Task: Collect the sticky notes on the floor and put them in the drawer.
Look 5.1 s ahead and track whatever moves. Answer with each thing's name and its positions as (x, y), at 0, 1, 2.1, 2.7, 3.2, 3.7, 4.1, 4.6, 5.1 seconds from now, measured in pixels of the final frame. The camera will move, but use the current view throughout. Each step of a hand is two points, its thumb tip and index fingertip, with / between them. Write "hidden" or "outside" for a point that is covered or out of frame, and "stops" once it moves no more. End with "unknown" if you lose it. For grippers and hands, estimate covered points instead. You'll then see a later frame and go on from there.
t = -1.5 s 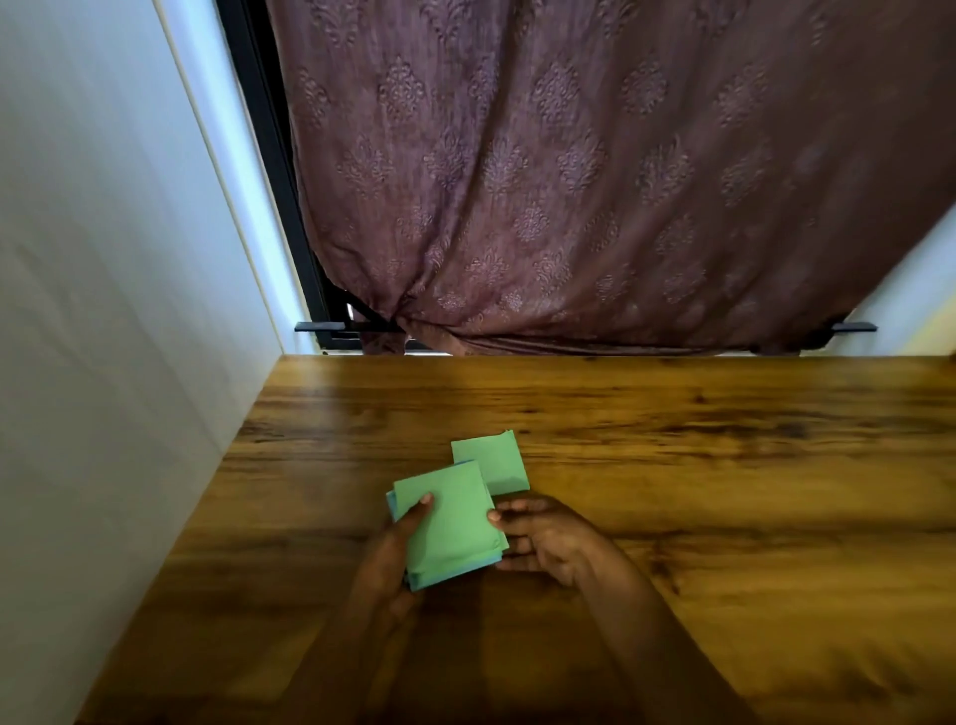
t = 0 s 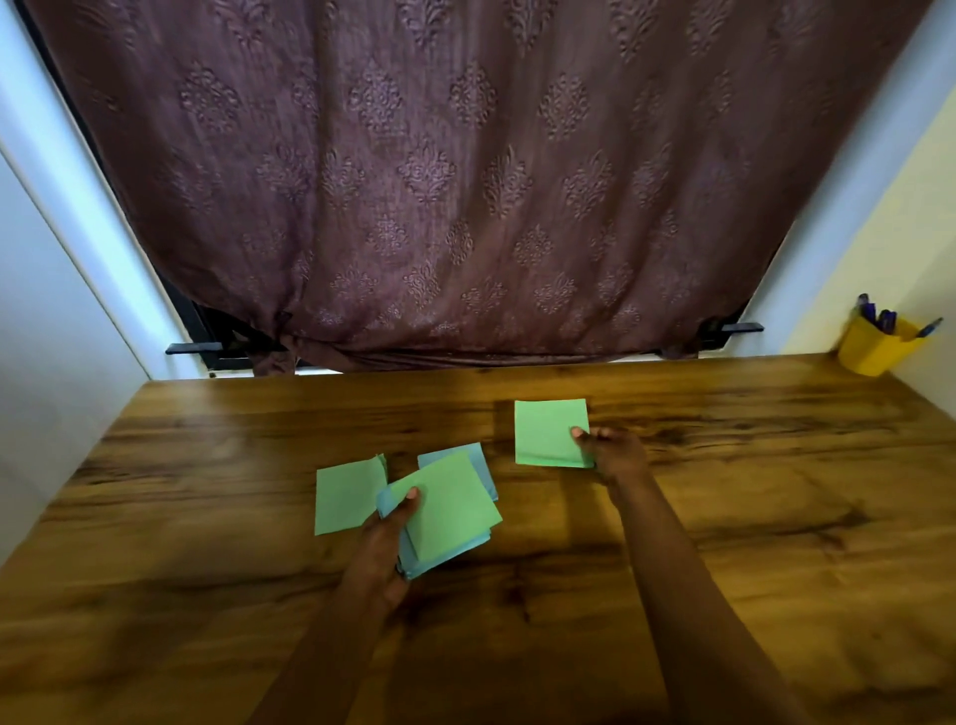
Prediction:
green sticky note pad: (551, 432) (554, 457) stops
green sticky note pad: (445, 507) (349, 619) (380, 635) (504, 561) (508, 568) stops
blue sticky note pad: hidden hidden hidden (391, 609) (489, 604) (596, 557) (601, 551) stops
blue sticky note pad: hidden hidden hidden hidden (415, 587) (492, 594) (590, 602) (706, 531) (713, 527)
left hand: (415, 492)/(420, 490) (348, 591)/(342, 584) (346, 607)/(361, 601) (360, 595)/(371, 591) (438, 578)/(440, 578) (479, 569)/(452, 570) (577, 586)/(574, 582) (606, 671)/(597, 652) (606, 674)/(584, 645)
right hand: (569, 432)/(579, 440) (385, 612)/(385, 598) (403, 620)/(414, 619) (525, 547)/(537, 536) (509, 591)/(517, 590) (625, 540)/(635, 534) (620, 595)/(620, 591) (736, 542)/(759, 524) (717, 562)/(706, 537)

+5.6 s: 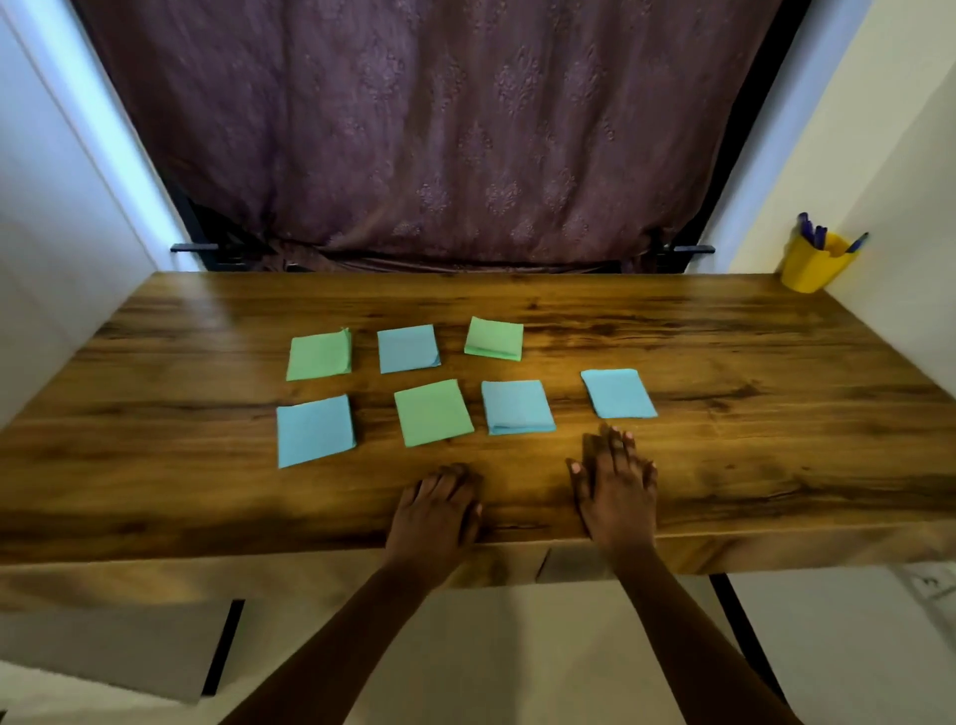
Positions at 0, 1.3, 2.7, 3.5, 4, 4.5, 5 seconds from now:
wooden desk drawer: (284, 576) (318, 564) (316, 594) (308, 637) (330, 646) stops
left hand: (476, 507)/(470, 493) (154, 603)/(237, 580) outside outside outside (205, 476)/(197, 440) (227, 435)/(215, 398)
right hand: (580, 461)/(603, 434) (412, 583)/(367, 583) outside/(270, 712) outside outside (293, 441)/(306, 413) (303, 377)/(315, 323)

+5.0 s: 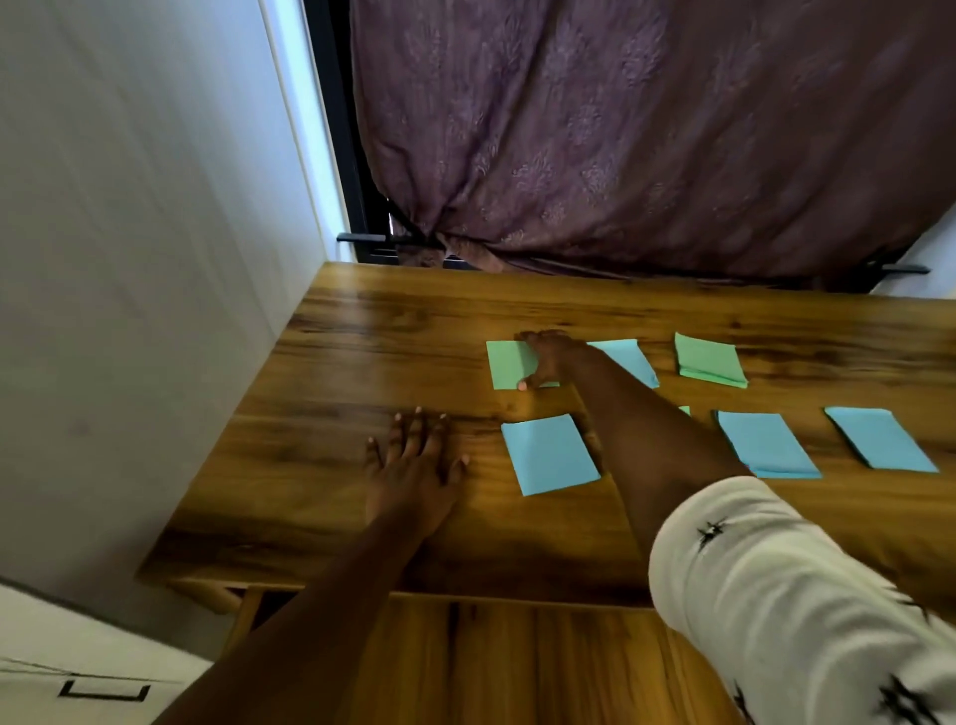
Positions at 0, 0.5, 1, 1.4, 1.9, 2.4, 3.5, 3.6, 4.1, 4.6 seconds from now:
green sticky note pad: (512, 365) (519, 364) (498, 444) (470, 521) (464, 526) (470, 533) hidden hidden hidden hidden
blue sticky note pad: (550, 454) (550, 454) (550, 454) (550, 454) (544, 452) (550, 445) (591, 531) (611, 522) (677, 506) (699, 532)
blue sticky note pad: (881, 439) (881, 439) (881, 439) (881, 439) (881, 439) (881, 439) (881, 439) (881, 439) (865, 426) (805, 488)
left hand: (463, 452)/(440, 408) (464, 452)/(438, 408) (438, 423)/(445, 420) (471, 526)/(468, 507) (462, 522)/(460, 507) (459, 526)/(469, 517) (584, 514)/(571, 507) (601, 507)/(595, 499) (673, 482)/(658, 474) (684, 496)/(683, 499)
right hand: (518, 391)/(521, 331) (519, 384)/(525, 323) (516, 414)/(506, 400) (542, 437)/(537, 413) (572, 485)/(549, 403) (574, 431)/(577, 412) (816, 448)/(840, 437) (852, 448)/(900, 440) (843, 455)/(882, 453) (834, 506)/(854, 501)

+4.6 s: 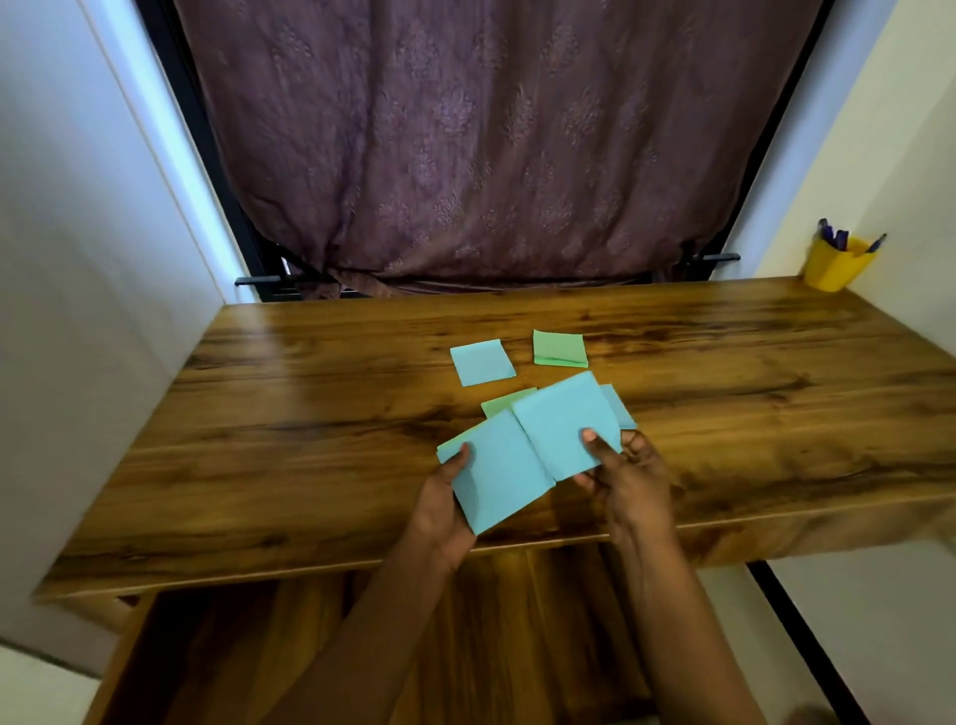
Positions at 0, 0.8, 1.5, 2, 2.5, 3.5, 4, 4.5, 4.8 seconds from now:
blue sticky note pad: (496, 471) (382, 495) (356, 526) (379, 501) (305, 563) (240, 629) (221, 620) stops
blue sticky note pad: (568, 425) (442, 459) hidden hidden hidden hidden hidden hidden hidden
left hand: (479, 444)/(493, 451) (369, 471)/(390, 457) (362, 489)/(363, 475) (369, 504)/(363, 485) (278, 575)/(266, 546) (183, 699)/(198, 686) (151, 679)/(188, 649) (203, 629)/(214, 608) (399, 508)/(402, 484)
right hand: (584, 434)/(599, 428) (445, 493)/(446, 473) (392, 498)/(416, 454) (408, 491)/(419, 467) (353, 572)/(355, 559) (292, 619)/(293, 605) (292, 608)/(287, 586) (319, 593)/(312, 582) (491, 479)/(484, 466)

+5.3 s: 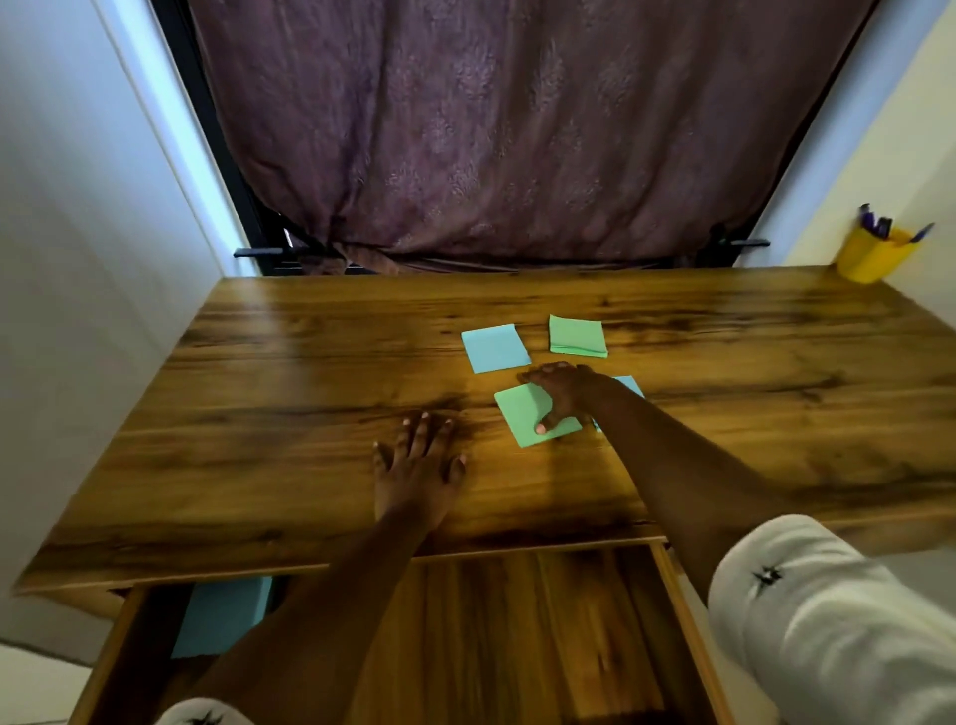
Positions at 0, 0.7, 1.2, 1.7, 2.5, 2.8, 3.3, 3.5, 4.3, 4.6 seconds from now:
blue sticky note pad: (494, 348) (494, 348) (490, 348) (510, 369) (386, 592) (377, 617) (386, 483) (377, 483) (337, 561) (330, 689)
green sticky note pad: (533, 414) (490, 448) (435, 417) (437, 424) (315, 571) (346, 521) (385, 458) (377, 466) hidden hidden
left hand: (461, 453)/(447, 415) (482, 421)/(472, 410) (432, 405)/(430, 400) (428, 415)/(430, 410) (365, 576)/(384, 555) (354, 610)/(357, 579) (334, 502)/(337, 462) (326, 498)/(334, 473) (276, 597)/(275, 571) outside/(270, 704)
right hand: (537, 431)/(523, 372) (498, 417)/(489, 406) (503, 353)/(499, 325) (504, 355)/(499, 334) (372, 555)/(370, 534) (404, 616)/(407, 588) (417, 486)/(417, 461) (409, 487)/(410, 469) (377, 590)/(379, 576) (364, 721)/(377, 705)

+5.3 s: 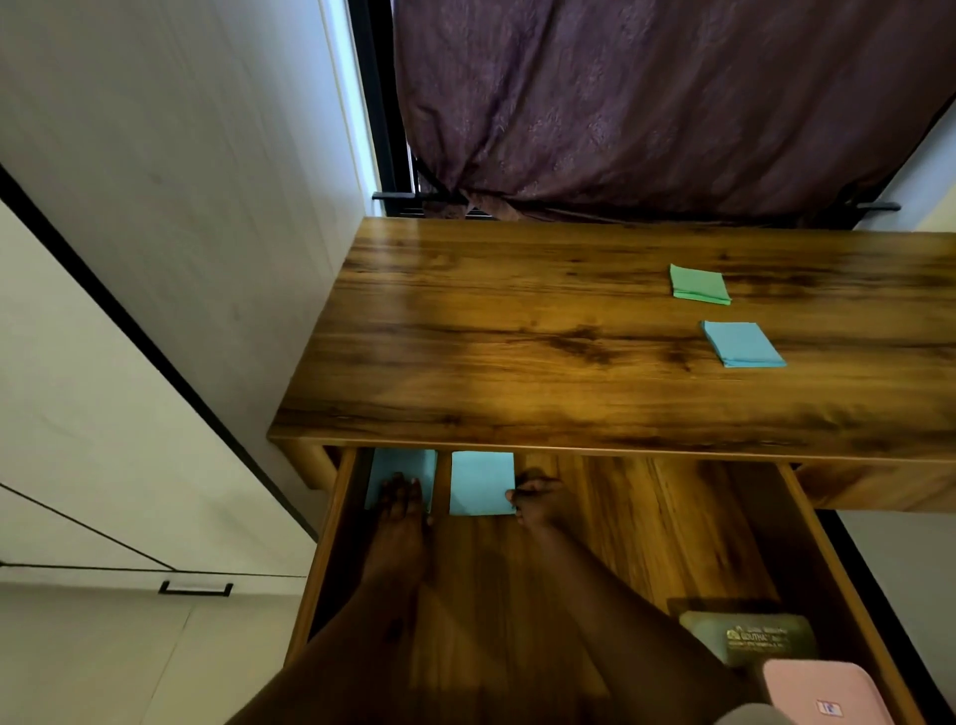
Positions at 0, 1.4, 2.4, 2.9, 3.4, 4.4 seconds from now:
blue sticky note pad: (482, 483) (455, 478) stops
green sticky note pad: (699, 286) (699, 286) (699, 286) (694, 285) (692, 294) (627, 380)
left hand: (426, 511)/(402, 471) (537, 473)/(530, 430) (660, 358)/(646, 327) (663, 359)/(645, 326) (667, 359)/(642, 327) (638, 352)/(619, 359)
right hand: (502, 499)/(516, 497) (623, 457)/(622, 446) (722, 359)/(738, 310) (719, 291)/(730, 272) (705, 291)/(710, 270) (734, 341)/(731, 318)

